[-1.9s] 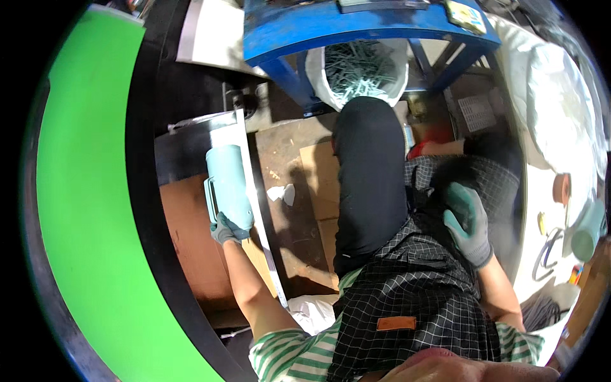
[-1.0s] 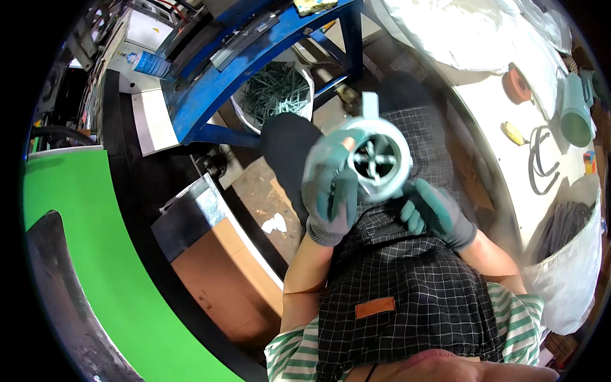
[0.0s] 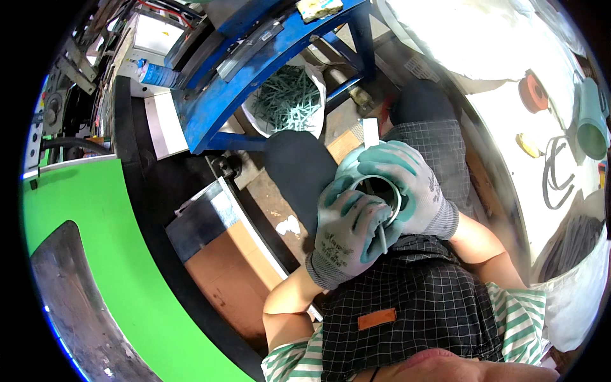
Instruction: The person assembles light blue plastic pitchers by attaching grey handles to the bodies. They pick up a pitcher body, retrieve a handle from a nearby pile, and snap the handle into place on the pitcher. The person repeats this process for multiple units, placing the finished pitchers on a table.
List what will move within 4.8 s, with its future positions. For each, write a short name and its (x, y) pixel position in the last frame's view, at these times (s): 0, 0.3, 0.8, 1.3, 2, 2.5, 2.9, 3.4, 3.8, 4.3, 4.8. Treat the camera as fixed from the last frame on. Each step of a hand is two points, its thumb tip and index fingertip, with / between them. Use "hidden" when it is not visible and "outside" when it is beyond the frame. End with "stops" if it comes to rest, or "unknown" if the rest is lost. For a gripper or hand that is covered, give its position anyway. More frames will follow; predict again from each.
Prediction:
light blue plastic pitcher: (368, 177) (356, 181) (239, 139) (399, 189) (460, 175) (478, 162) (458, 153) (446, 155) (456, 150) (439, 163) (444, 177)
left hand: (391, 225)/(387, 205) (385, 237)/(382, 213) (324, 171)/(251, 151) (409, 246)/(386, 181) (406, 215)/(384, 171) (377, 198)/(370, 183) (368, 198)/(353, 179) (371, 200)/(350, 161) (366, 185)/(384, 156) (399, 168)/(407, 152) (427, 207)/(419, 167)
right hand: (372, 209)/(368, 165) (371, 223)/(362, 177) (297, 168)/(274, 117) (431, 144)/(427, 127) (460, 23)/(453, 23) (379, 214)/(364, 176) (373, 217)/(364, 189) (359, 204)/(355, 188) (386, 202)/(376, 186) (404, 211)/(393, 199) (483, 223)/(504, 164)

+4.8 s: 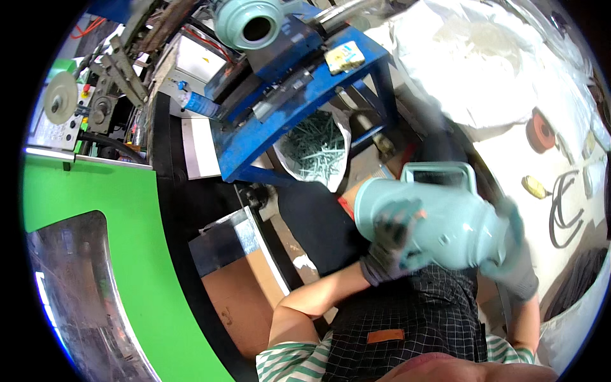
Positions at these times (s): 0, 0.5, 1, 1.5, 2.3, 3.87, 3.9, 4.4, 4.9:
light blue plastic pitcher: (434, 222) (481, 122) (265, 39) outside (243, 44) stops
light blue plastic pitcher: (248, 19) (240, 15) (367, 243) (396, 243) (407, 234) (348, 274) (351, 278) (383, 257) (377, 270)
grey curved handle: (559, 205) (559, 205) (559, 205) hidden hidden (560, 173) (522, 158) (351, 151) (277, 177)
left hand: (428, 249)/(422, 212) (292, 61)/(267, 43) (354, 263)/(350, 261) (384, 280)/(394, 279) (360, 261)/(326, 234) (395, 296)/(391, 272) (373, 276)/(375, 252) (352, 277)/(357, 268) (378, 283)/(373, 267)
right hand: (479, 264)/(504, 207) (539, 208)/(519, 189) (385, 30)/(362, 52) outside/(270, 12) (545, 188)/(548, 181) (414, 287)/(418, 238) (412, 281)/(417, 226) (413, 195)/(394, 153) (394, 242)/(378, 211)

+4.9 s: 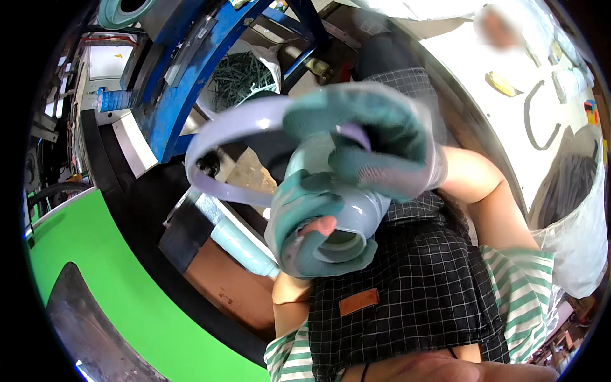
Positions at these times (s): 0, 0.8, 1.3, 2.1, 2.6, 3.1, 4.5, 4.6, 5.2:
light blue plastic pitcher: (334, 205) (309, 169) (336, 92) (524, 160) (524, 160) (524, 160) (524, 160) (524, 160) hidden
light blue plastic pitcher: (243, 248) (243, 248) (243, 248) (249, 236) (230, 250) (243, 216) (291, 174) (291, 170) (141, 162)
grey curved handle: (205, 138) (209, 86) (152, 51) hidden hidden hidden hidden hidden hidden
left hand: (343, 220)/(330, 202) (315, 170)/(288, 132) (263, 148)/(217, 127) (253, 261)/(265, 277) (236, 252)/(237, 258) (309, 205)/(246, 154) (371, 190)/(366, 162) (369, 194)/(368, 165) (276, 151)/(176, 155)
right hand: (340, 164)/(295, 124) (322, 103)/(299, 48) (468, 93)/(475, 68) (496, 55)/(500, 38) (360, 104)/(338, 81) (380, 125)/(367, 105) (345, 150)/(338, 119) (348, 164)/(339, 129) (237, 153)/(197, 113)

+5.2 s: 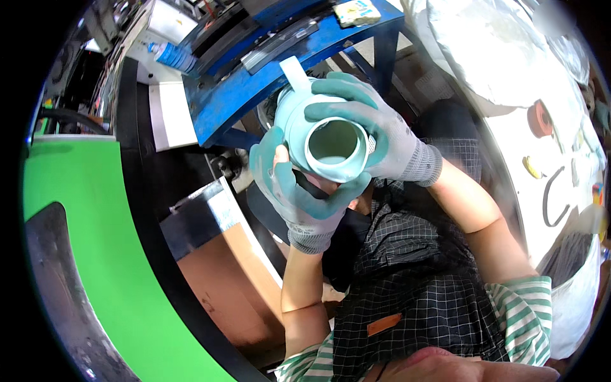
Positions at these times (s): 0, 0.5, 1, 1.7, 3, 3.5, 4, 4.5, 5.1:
light blue plastic pitcher: outside outside outside outside outside outside outside outside (391, 220)
light blue plastic pitcher: (320, 129) (438, 192) (404, 195) (384, 191) (445, 176) (460, 182) (471, 190) (478, 139) outside
left hand: (374, 179)/(288, 140) (438, 245)/(416, 178) (448, 219)/(461, 187) (445, 214)/(442, 205) (400, 215)/(405, 198) (428, 192)/(434, 178) (421, 167)/(402, 135) (343, 9)/outside (390, 227)/(371, 226)
right hand: (336, 167)/(319, 109) (477, 104)/(474, 97) (485, 31)/(487, 27) (458, 204)/(453, 183) (427, 231)/(419, 226) (436, 222)/(441, 204) (515, 233)/(515, 186) (525, 229)/(511, 178) outside

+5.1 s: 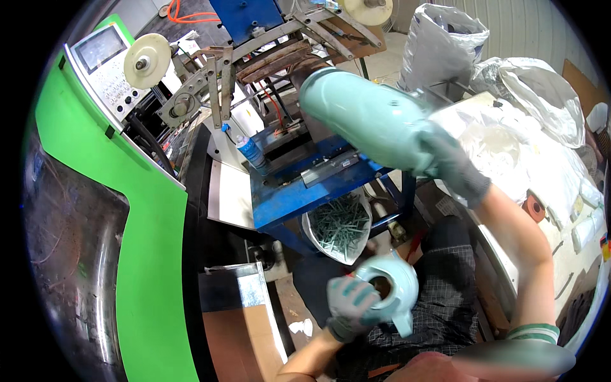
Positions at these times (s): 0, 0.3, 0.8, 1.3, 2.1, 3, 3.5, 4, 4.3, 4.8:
light blue plastic pitcher: (387, 289) (403, 293) (417, 287) (430, 275) (426, 287) (423, 296) (394, 308) (403, 308) (400, 310) (526, 210)
light blue plastic pitcher: (372, 119) (329, 83) (356, 122) stops
grey curved handle: (561, 285) (561, 285) (561, 285) (540, 230) (353, 209) (454, 260) (379, 217) (392, 232) (345, 295) hidden
left hand: (389, 304)/(374, 301) (402, 326)/(404, 316) (395, 314)/(385, 310) (395, 292)/(379, 258) (376, 231)/(384, 230) (431, 303)/(431, 288) (335, 273)/(351, 286) (376, 326)/(360, 302) (381, 320)/(353, 295) (348, 244)/(303, 220)
right hand: (421, 135)/(413, 125) (331, 82)/(337, 87) (480, 218)/(493, 200) (528, 252)/(534, 250) (438, 314)/(450, 263) (440, 309)/(445, 279) (427, 252)/(425, 220) (415, 256)/(406, 240) (428, 254)/(417, 225) (559, 222)/(555, 208)

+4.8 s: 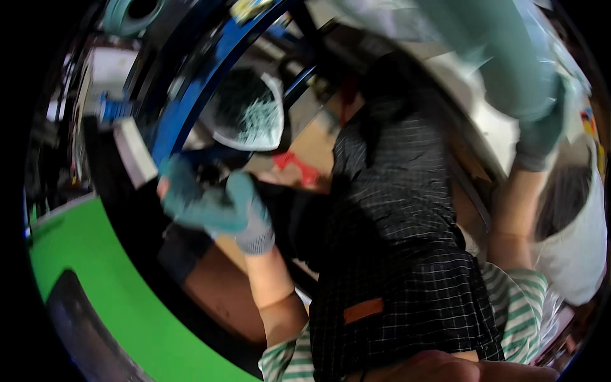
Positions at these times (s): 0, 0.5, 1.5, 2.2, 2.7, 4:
light blue plastic pitcher: hidden hidden hidden (218, 256) (240, 262) (218, 250)
left hand: (235, 166)/(162, 179) (237, 160)/(215, 161) (268, 121)/(244, 111) (254, 146)/(225, 137) (241, 268)/(242, 283) (229, 111)/(219, 115)
right hand: (551, 84)/(541, 63) (523, 48)/(528, 38) (394, 134)/(391, 116) (404, 135)/(399, 119) (410, 130)/(405, 115) (292, 115)/(302, 118)

